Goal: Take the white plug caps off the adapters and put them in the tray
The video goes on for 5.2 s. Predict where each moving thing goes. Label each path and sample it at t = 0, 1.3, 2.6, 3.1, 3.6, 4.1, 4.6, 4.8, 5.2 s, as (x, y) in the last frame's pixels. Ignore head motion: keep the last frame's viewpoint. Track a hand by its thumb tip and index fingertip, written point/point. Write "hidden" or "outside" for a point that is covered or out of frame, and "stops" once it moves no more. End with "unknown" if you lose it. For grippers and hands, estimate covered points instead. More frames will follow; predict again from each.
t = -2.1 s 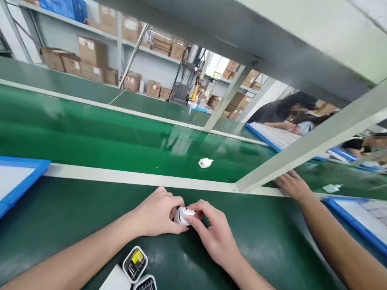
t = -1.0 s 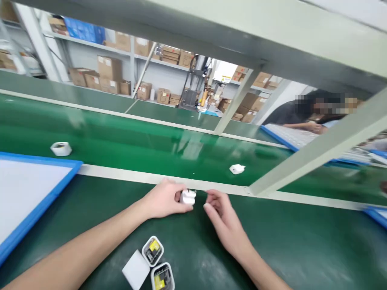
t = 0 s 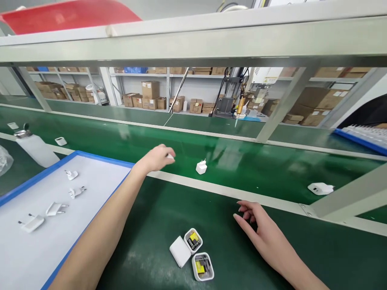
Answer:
white adapter body: (170, 157) (204, 217) (204, 217) (204, 217) (213, 220) (224, 225) (244, 224) (241, 222) (237, 220)
white plug cap: hidden hidden hidden hidden (258, 220) (263, 211) (253, 206) (248, 203) (244, 208)
left hand: (173, 160)/(174, 159) (84, 181)/(87, 182) (97, 192)/(103, 196) (191, 199)/(188, 203) (254, 232)/(236, 217) (220, 241)/(216, 224) (244, 245)/(237, 230) (243, 244)/(235, 228) (242, 242)/(235, 228)

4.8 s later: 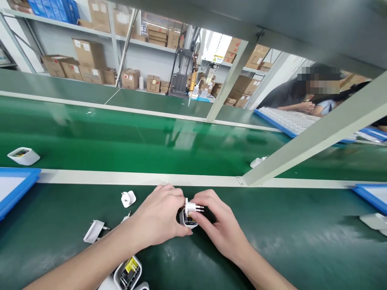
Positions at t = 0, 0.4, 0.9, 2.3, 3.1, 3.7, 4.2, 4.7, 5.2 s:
white adapter body: (187, 219) (182, 219) (181, 222) (202, 162) stops
white plug cap: (192, 208) (183, 219) (181, 225) (206, 157) stops
white adapter body: (24, 156) (24, 156) (24, 156) (123, 188) (173, 220) (176, 215) (181, 216) stops
white plug cap: (128, 198) (128, 198) (128, 198) (128, 198) (147, 208) (199, 204) (185, 213) stops
left hand: (192, 233)/(184, 217) (191, 231)/(184, 218) (191, 233)/(183, 219) (132, 190)/(137, 179) (140, 213)/(141, 212) (181, 232)/(176, 212) (182, 230)/(179, 220) (182, 228)/(181, 217) (180, 227)/(179, 220)
right hand: (194, 210)/(191, 207) (193, 215)/(191, 220) (194, 215)/(194, 222) (157, 264)/(136, 246) (184, 211)/(181, 194) (201, 206)/(197, 197) (189, 212)/(186, 213) (189, 213)/(185, 211) (186, 215)/(183, 214)

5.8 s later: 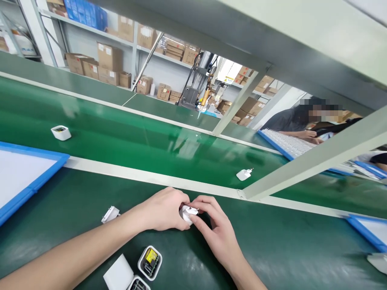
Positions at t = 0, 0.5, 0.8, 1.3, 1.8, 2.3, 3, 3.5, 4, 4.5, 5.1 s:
white adapter body: (185, 214) (186, 216) (186, 215) (200, 231) (198, 222) (99, 138) (210, 164) stops
white plug cap: (191, 211) (191, 213) (191, 213) (205, 217) (202, 207) (102, 133) (117, 139) stops
white adapter body: (60, 133) (60, 133) (60, 133) (60, 133) (60, 133) (60, 133) (146, 158) (177, 211) stops
white plug cap: (138, 233) (138, 233) (138, 233) (138, 233) (138, 233) (138, 233) (145, 223) (190, 200) (184, 206) (185, 201) (182, 205)
left hand: (187, 227)/(185, 218) (186, 228)/(183, 217) (187, 227)/(185, 217) (208, 242)/(203, 203) (203, 228)/(202, 202) (104, 142)/(98, 134) (153, 164)/(156, 159) (179, 223)/(181, 205) (181, 223)/(173, 206) (181, 224)/(178, 208) (182, 224)/(177, 209)
right hand: (191, 216)/(188, 210) (187, 216)/(185, 211) (187, 215)/(186, 212) (208, 259)/(190, 205) (191, 235)/(187, 200) (185, 226)/(183, 202) (148, 216)/(144, 218) (195, 197)/(195, 198) (184, 208)/(184, 195) (186, 201)/(186, 202) (185, 207)/(182, 211)

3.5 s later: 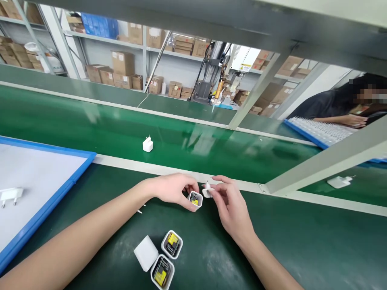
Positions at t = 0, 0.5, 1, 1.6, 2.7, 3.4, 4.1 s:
white adapter body: (195, 200) (195, 198) (194, 198) (194, 199) (196, 201) (142, 141) (245, 162)
white plug cap: (207, 192) (202, 195) (202, 193) (200, 197) (201, 198) (144, 136) (250, 159)
left hand: (197, 213)/(199, 198) (199, 214)/(191, 198) (200, 216)/(196, 201) (201, 215)/(194, 201) (199, 215)/(193, 201) (155, 150)/(150, 145) (6, 209)/(14, 203)
right hand: (212, 190)/(212, 191) (201, 199)/(201, 187) (204, 194)/(204, 195) (202, 199)/(200, 203) (201, 197)/(202, 206) (204, 186)/(207, 181) unknown

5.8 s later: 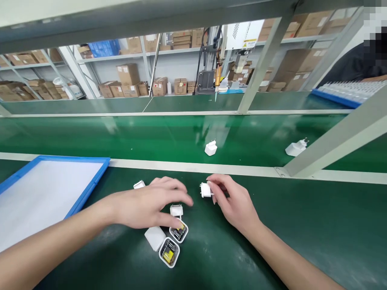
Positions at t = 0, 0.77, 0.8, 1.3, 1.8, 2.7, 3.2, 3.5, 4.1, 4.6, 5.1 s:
white adapter body: (178, 230) (205, 190) (205, 189) (210, 188) (208, 191) (205, 190) (207, 188) (207, 188) (205, 189) (202, 175) (158, 148)
white plug cap: (206, 190) (208, 182) (207, 181) (216, 178) (212, 184) (208, 185) (210, 182) (210, 182) (209, 183) (204, 170) (157, 143)
left hand: (185, 222)/(194, 205) (211, 195)/(202, 190) (211, 195)/(203, 189) (218, 201)/(206, 191) (219, 200)/(203, 190) (217, 200)/(204, 189) (219, 198)/(204, 189) (220, 200)/(204, 191) (221, 202)/(203, 194) (213, 183)/(201, 181) (160, 151)/(153, 148)
right hand: (210, 184)/(207, 182) (211, 185)/(205, 183) (212, 184)/(205, 183) (225, 176)/(216, 179) (212, 186)/(213, 189) (212, 186)/(217, 196) (214, 184)/(217, 185) (218, 178)/(216, 179) (214, 179)/(213, 189) (221, 173)/(215, 179) (185, 223)/(175, 210)

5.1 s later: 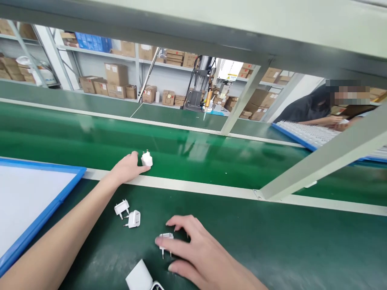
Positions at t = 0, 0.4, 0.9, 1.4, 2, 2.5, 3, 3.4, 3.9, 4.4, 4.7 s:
white adapter body: (147, 161) (192, 174) stops
white plug cap: (146, 155) (200, 168) stops
white adapter body: (157, 286) outside (150, 253) (153, 253) (188, 218) (190, 220) (188, 220) (189, 220) (197, 219) (195, 222) (193, 218)
white plug cap: (166, 240) (189, 217) (211, 203) (212, 200) (200, 216) (195, 216) (193, 216) (193, 216) (194, 205) (194, 207) (192, 203)
left hand: (148, 164)/(140, 159) outside (179, 262)/(180, 229) (169, 270)/(179, 240) (194, 234)/(198, 215) (192, 233)/(198, 217) (191, 233)/(197, 216) (193, 237)/(196, 217) (197, 227)/(200, 199) (195, 226)/(197, 199) (192, 224)/(195, 196)
right hand: (175, 255)/(164, 240) (186, 222)/(181, 216) (203, 201)/(201, 195) (208, 196)/(208, 197) (198, 214)/(197, 211) (193, 217)/(191, 217) (191, 218)/(189, 217) (189, 219)/(189, 218) (198, 223)/(199, 199) (187, 234)/(191, 213) (191, 229)/(198, 200)

